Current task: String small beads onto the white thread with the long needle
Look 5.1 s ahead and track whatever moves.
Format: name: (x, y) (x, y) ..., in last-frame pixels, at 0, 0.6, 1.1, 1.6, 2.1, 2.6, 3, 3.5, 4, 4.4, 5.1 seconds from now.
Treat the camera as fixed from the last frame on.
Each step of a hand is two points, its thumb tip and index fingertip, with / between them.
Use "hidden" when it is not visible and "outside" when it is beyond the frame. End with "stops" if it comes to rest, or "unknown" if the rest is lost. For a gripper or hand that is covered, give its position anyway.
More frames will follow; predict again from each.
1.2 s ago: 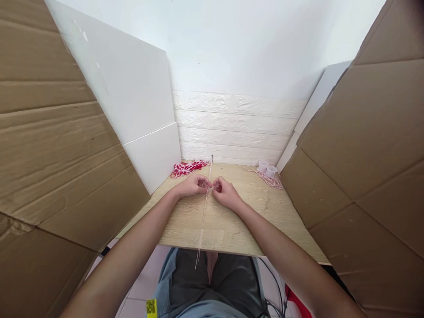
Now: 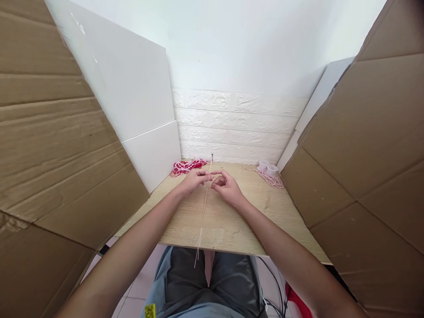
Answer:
thin pale thread: (209, 182) (211, 181) (211, 175) (210, 175) (211, 188) (221, 187) (222, 178) stops
left hand: (214, 178)/(211, 182) (211, 174)/(209, 177) (201, 164)/(195, 172) (198, 163)/(190, 171) (206, 193)/(202, 193) (218, 190)/(220, 188) (221, 182)/(222, 181) (219, 181)/(218, 184) (213, 177)/(213, 178) stops
right hand: (214, 186)/(211, 175) (217, 180)/(215, 172) (233, 167)/(230, 167) (246, 171)/(242, 161) (226, 185)/(224, 183) (231, 185)/(232, 185) (227, 176)/(228, 178) (227, 177)/(227, 178) (234, 176)/(235, 177) (229, 176)/(229, 167) (230, 171)/(231, 173)

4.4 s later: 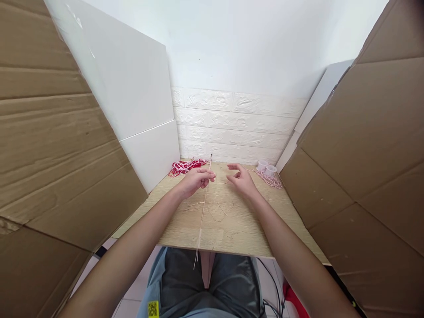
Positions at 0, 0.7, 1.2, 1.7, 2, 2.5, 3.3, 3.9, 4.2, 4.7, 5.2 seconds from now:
thin pale thread: (217, 179) (219, 178) (217, 178) (215, 177) (213, 182) (215, 179) (212, 191) (212, 192) (211, 193) (207, 197) (206, 201)
left hand: (215, 176)/(215, 177) (214, 178)/(213, 180) (209, 177)/(208, 178) (211, 173)/(209, 172) (211, 172)/(209, 172) (213, 177)/(212, 178) (214, 188)/(212, 192) (212, 182)/(211, 188) (212, 181)/(209, 188) (199, 198)/(201, 196) (199, 203)/(199, 203)
right hand: (228, 176)/(228, 167) (229, 171)/(230, 173) (236, 173)/(235, 175) (230, 172)/(230, 176) (219, 190)/(225, 203) (232, 172)/(232, 174) (218, 196)/(219, 197) (226, 207)/(228, 206) (220, 203)/(222, 202) (215, 205)/(216, 206) (214, 202)/(214, 204)

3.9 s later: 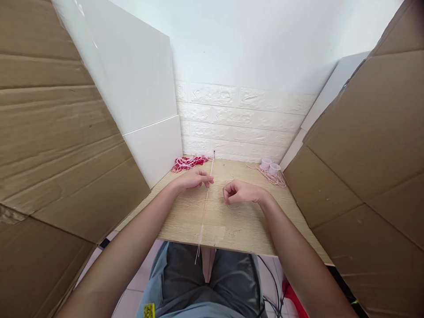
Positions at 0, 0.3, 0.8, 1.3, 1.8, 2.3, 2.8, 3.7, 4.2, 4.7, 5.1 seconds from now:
thin pale thread: (214, 189) (213, 189) (209, 194) (208, 198) (207, 193) (208, 195) (207, 193) (208, 196) (207, 193) stops
left hand: (215, 179)/(213, 184) (214, 178)/(211, 185) (201, 195)/(203, 193) (201, 200)/(201, 199) (196, 183)/(194, 184) (201, 192)/(203, 186) (195, 183)/(193, 182) (205, 197)/(205, 192) (201, 191)/(199, 190) (180, 176)/(178, 173) (200, 182)/(191, 182)
right hand: (228, 204)/(230, 204) (222, 200)/(224, 199) (217, 202)/(218, 203) (216, 199)/(216, 201) (216, 201)/(214, 202) (216, 201)/(214, 201) (216, 200)/(214, 200) (215, 199)/(214, 199) stops

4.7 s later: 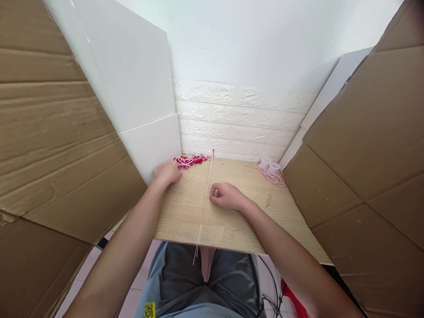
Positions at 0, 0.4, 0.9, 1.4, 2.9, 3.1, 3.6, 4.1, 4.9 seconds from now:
left hand: (178, 175)/(176, 172) (199, 181)/(190, 181) (197, 182)/(184, 182) (198, 182)/(185, 182) (207, 188)/(204, 188) (206, 189)/(204, 190) (206, 186)/(205, 188) (205, 187)/(204, 191) (200, 183)/(194, 185)
right hand: (214, 198)/(213, 198) (214, 198)/(212, 195) (229, 196)/(228, 194) (219, 185)/(219, 186) (214, 191)/(215, 190) (212, 192)/(214, 193) (210, 191)/(213, 189) (212, 190)/(215, 193) (216, 188)/(218, 192)

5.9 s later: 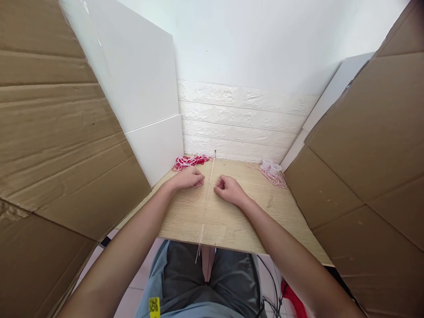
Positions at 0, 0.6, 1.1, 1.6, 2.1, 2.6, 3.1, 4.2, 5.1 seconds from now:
left hand: (204, 181)/(202, 186) (209, 188)/(204, 188) (210, 186)/(211, 188) (203, 179)/(201, 181) (198, 173)/(197, 175) (202, 172)/(197, 176) (210, 177)/(205, 181) (201, 177)/(196, 179) (201, 180)/(196, 178)
right hand: (218, 188)/(219, 188) (215, 190)/(210, 187) (215, 193)/(215, 196) (226, 179)/(230, 190) (244, 171)/(247, 164) (245, 172)/(244, 178) (207, 191)/(204, 186) (239, 165)/(239, 177) (243, 193)/(242, 191)

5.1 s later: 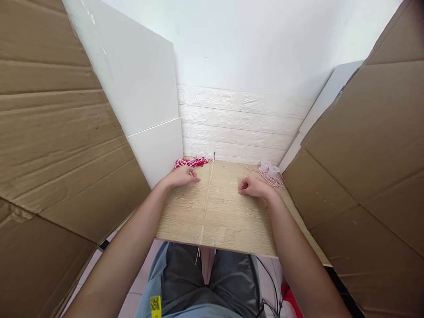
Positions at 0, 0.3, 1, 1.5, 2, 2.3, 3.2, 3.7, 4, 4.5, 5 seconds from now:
thin pale thread: (211, 185) (211, 184) (208, 195) (209, 198) (208, 196) (206, 193) (207, 193) (209, 194) (208, 196) (206, 193) (208, 197)
left hand: (201, 182)/(196, 180) (205, 179)/(197, 180) (204, 194)/(203, 191) (207, 200)/(207, 197) (205, 194)/(205, 194) (194, 179)/(192, 180) (201, 182)/(199, 183) (206, 192)/(206, 188) (207, 194)/(205, 194) (192, 177)/(189, 177) (206, 195)/(205, 195)
right hand: (243, 194)/(241, 193) (232, 192)/(231, 192) (219, 202)/(217, 203) (213, 199)/(215, 201) stops

